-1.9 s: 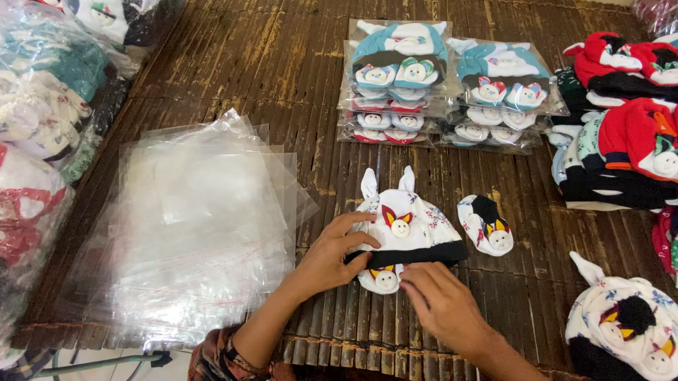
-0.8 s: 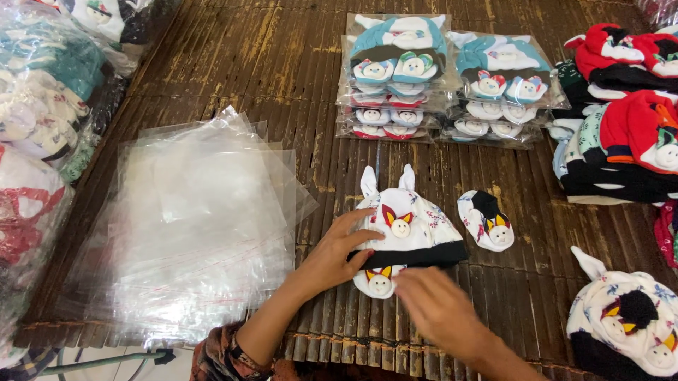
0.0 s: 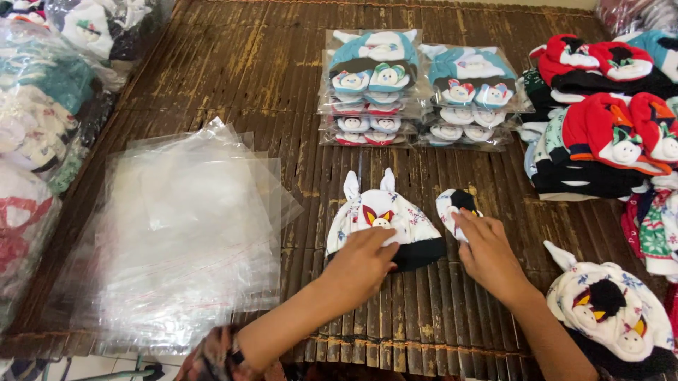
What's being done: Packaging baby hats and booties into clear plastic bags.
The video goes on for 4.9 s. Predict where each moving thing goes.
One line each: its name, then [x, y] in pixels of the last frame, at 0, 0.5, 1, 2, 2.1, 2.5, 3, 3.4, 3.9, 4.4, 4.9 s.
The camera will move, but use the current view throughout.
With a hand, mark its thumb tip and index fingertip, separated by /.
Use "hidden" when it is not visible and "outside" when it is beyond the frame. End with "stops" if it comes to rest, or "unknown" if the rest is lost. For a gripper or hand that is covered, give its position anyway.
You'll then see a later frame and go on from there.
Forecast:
white baby bootie with animal face: [458, 212] [467, 222] [406, 257] [414, 266] [410, 267] [413, 271] stops
left hand: [393, 262]/[398, 245] [386, 235]/[387, 233] [403, 233]/[404, 231] [383, 264]/[402, 244] [382, 265]/[401, 244] [384, 265]/[405, 246] [387, 260]/[403, 248] [379, 243]/[392, 233] [341, 276]/[346, 258] [339, 276]/[347, 263] [207, 241]/[202, 222]
right hand: [466, 245]/[454, 216] [480, 235]/[482, 235] [408, 272]/[397, 253] [430, 270]/[434, 261] [420, 273]/[425, 261] [415, 288]/[418, 262] [428, 276]/[431, 250] [432, 263]/[426, 241] [362, 302]/[357, 278] [374, 303]/[362, 284] [446, 269]/[439, 255]

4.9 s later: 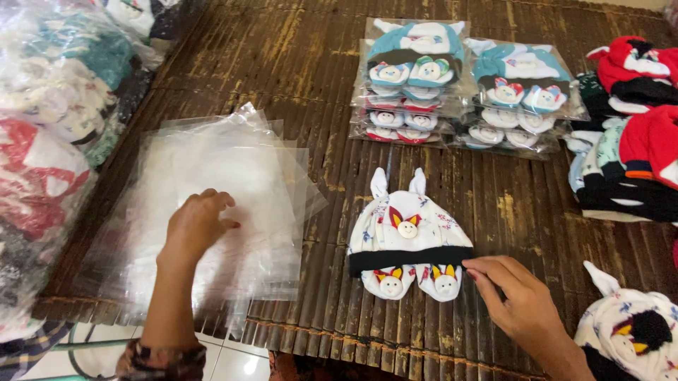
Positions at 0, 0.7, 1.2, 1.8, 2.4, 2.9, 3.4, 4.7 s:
white floral baby hat with black brim: [408, 230] [408, 230] [408, 230] [397, 228] [408, 245] [497, 297] [420, 268] [424, 272]
white baby bootie with animal face: [389, 283] [389, 283] [389, 283] [386, 278] [392, 298] [500, 352] [421, 327] [422, 335]
white baby bootie with animal face: [442, 280] [442, 280] [442, 280] [436, 276] [450, 301] [565, 362] [475, 312] [481, 293]
clear plastic bag: [220, 224] [336, 197] [358, 190] [345, 175] [356, 177] [385, 201] [370, 194] [365, 197]
left hand: [234, 226]/[230, 207] [337, 225]/[333, 222] [344, 228]/[338, 233] [332, 208]/[329, 212] [362, 209]/[359, 208] [395, 255]/[407, 247] [384, 241]/[392, 246] [430, 267]/[446, 246]
right hand: [477, 281]/[470, 266] [395, 232]/[391, 232] [446, 212]/[448, 225] [399, 230]/[430, 214] [418, 263]/[422, 237] [516, 317]/[510, 280] [433, 280]/[441, 245] [403, 271]/[405, 255]

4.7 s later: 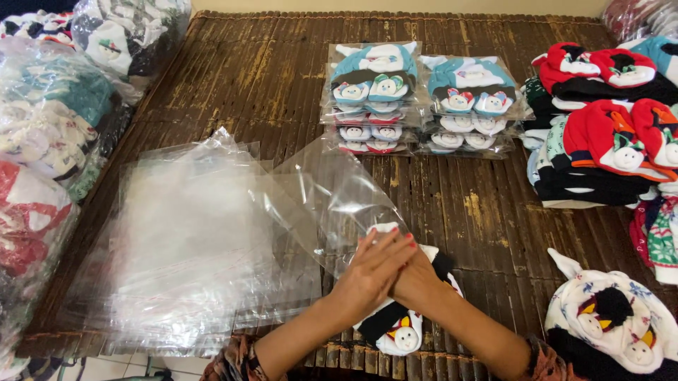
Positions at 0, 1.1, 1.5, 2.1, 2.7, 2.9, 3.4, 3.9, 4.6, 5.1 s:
white floral baby hat with black brim: [397, 273] [401, 269] [401, 268] [396, 267] [398, 270] [392, 262] [381, 246] [381, 241] [378, 235] [376, 236]
white baby bootie with animal face: [400, 334] [402, 334] [402, 334] [402, 334] [406, 332] [402, 327] [393, 304] [396, 301] [396, 292] [389, 294]
white baby bootie with animal face: [452, 288] [451, 290] [451, 290] [451, 297] [450, 303] [440, 294] [426, 271] [421, 272] [407, 264] hidden
clear plastic bag: [334, 206] [340, 207] [339, 210] [340, 207] [345, 213] [345, 206] [334, 202] stops
left hand: [402, 267]/[413, 246] [352, 258]/[351, 224] [345, 274]/[348, 226] [355, 289]/[365, 244] [355, 319]/[369, 307] [358, 301]/[368, 295] [347, 290]/[359, 273] [367, 290]/[378, 279] [368, 280]/[370, 272] [368, 281]/[369, 274]
right hand: [381, 275]/[381, 259] [371, 295]/[365, 275] [358, 271]/[362, 262] [409, 280]/[395, 256] [434, 266]/[444, 266] [426, 256]/[427, 251] [418, 240]/[429, 223] [420, 263]/[408, 231] [380, 307]/[399, 235] [375, 295]/[383, 234]

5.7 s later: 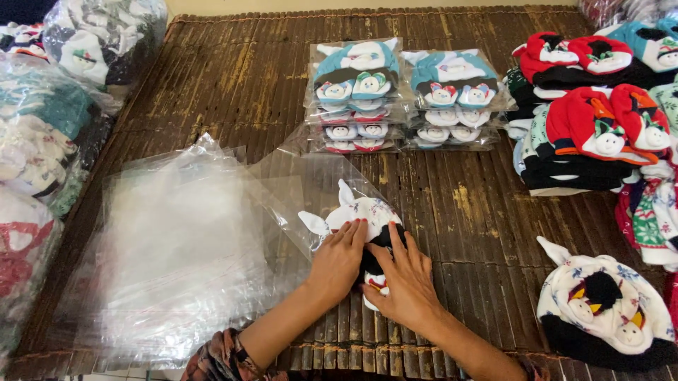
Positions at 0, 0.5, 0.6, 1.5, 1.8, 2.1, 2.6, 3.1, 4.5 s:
white floral baby hat with black brim: [362, 231] [354, 224] [352, 227] [341, 221] [336, 222] [325, 207] [345, 231] [338, 222] [318, 192]
white baby bootie with animal face: [375, 291] [376, 272] [380, 274] hidden hidden hidden hidden hidden [329, 242]
clear plastic bag: [323, 201] [319, 200] [317, 202] [316, 204] [320, 207] [311, 201] [327, 218] [333, 222] [336, 222]
left hand: [353, 250]/[360, 218] [355, 232]/[363, 211] [362, 242]/[376, 217] [359, 252]/[368, 218] [359, 253]/[364, 221] [349, 241]/[357, 214] [378, 277]/[386, 240] [385, 275]/[386, 242] [317, 211]/[320, 195]
right hand: [370, 289]/[375, 246] [372, 264]/[367, 236] [377, 269]/[373, 242] [361, 271]/[367, 246] [355, 277]/[363, 245] [335, 249]/[335, 206] [371, 296]/[368, 260] [339, 273]/[345, 235] [353, 243]/[342, 212]

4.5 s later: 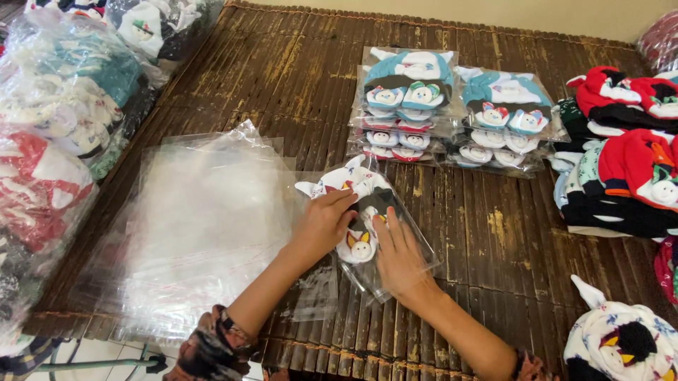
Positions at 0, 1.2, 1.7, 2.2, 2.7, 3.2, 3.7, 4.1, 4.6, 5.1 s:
white floral baby hat with black brim: [355, 195] [370, 218] [374, 223] [375, 230] [405, 228] stops
white baby bootie with animal face: [358, 247] [373, 287] [369, 287] [373, 290] [390, 283] [396, 282] stops
white baby bootie with animal face: [373, 220] [390, 255] [393, 261] [397, 266] [420, 273] [428, 274] [442, 276] [439, 278] [441, 278] [435, 273]
clear plastic bag: [369, 228] [382, 256] [384, 258] [386, 269] [415, 265] [418, 267] [417, 262] [416, 260] [416, 261] [412, 258]
left hand: [353, 214]/[358, 198] [375, 241]/[374, 231] [366, 233]/[369, 223] [447, 375]/[447, 374] [428, 354]/[419, 302] [443, 334]/[443, 291] [455, 279]/[434, 244] [444, 282]/[435, 248] [444, 289]/[440, 254] outside/[457, 347]
right hand: [382, 251]/[375, 218] [387, 270]/[394, 244] [376, 277]/[385, 249] [387, 278]/[399, 243] [421, 296]/[420, 248] [435, 326]/[443, 272] [423, 318]/[428, 275] [429, 305]/[440, 264] [419, 304]/[435, 261] [419, 330]/[432, 278]

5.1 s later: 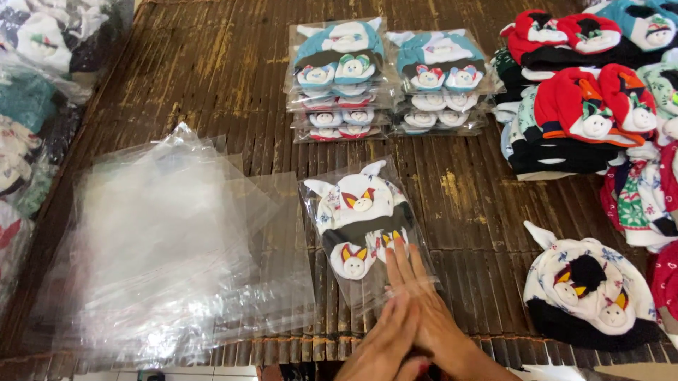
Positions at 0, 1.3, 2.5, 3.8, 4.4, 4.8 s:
white baby bootie with animal face: [352, 261] [352, 261] [351, 255] [361, 251] [358, 242] [354, 247]
white baby bootie with animal face: [392, 246] [386, 237] [389, 235] [393, 232] [397, 235] [393, 240]
left hand: [422, 357]/[412, 312] [361, 214]/[375, 197] [365, 225]/[379, 211] [343, 242]/[340, 254] [329, 264]/[327, 262] [330, 269]/[330, 269]
right hand: [384, 303]/[388, 251] [384, 278]/[380, 238] [365, 272]/[355, 258] [428, 213]/[428, 219] [437, 229]/[441, 238] [434, 239]/[435, 249]

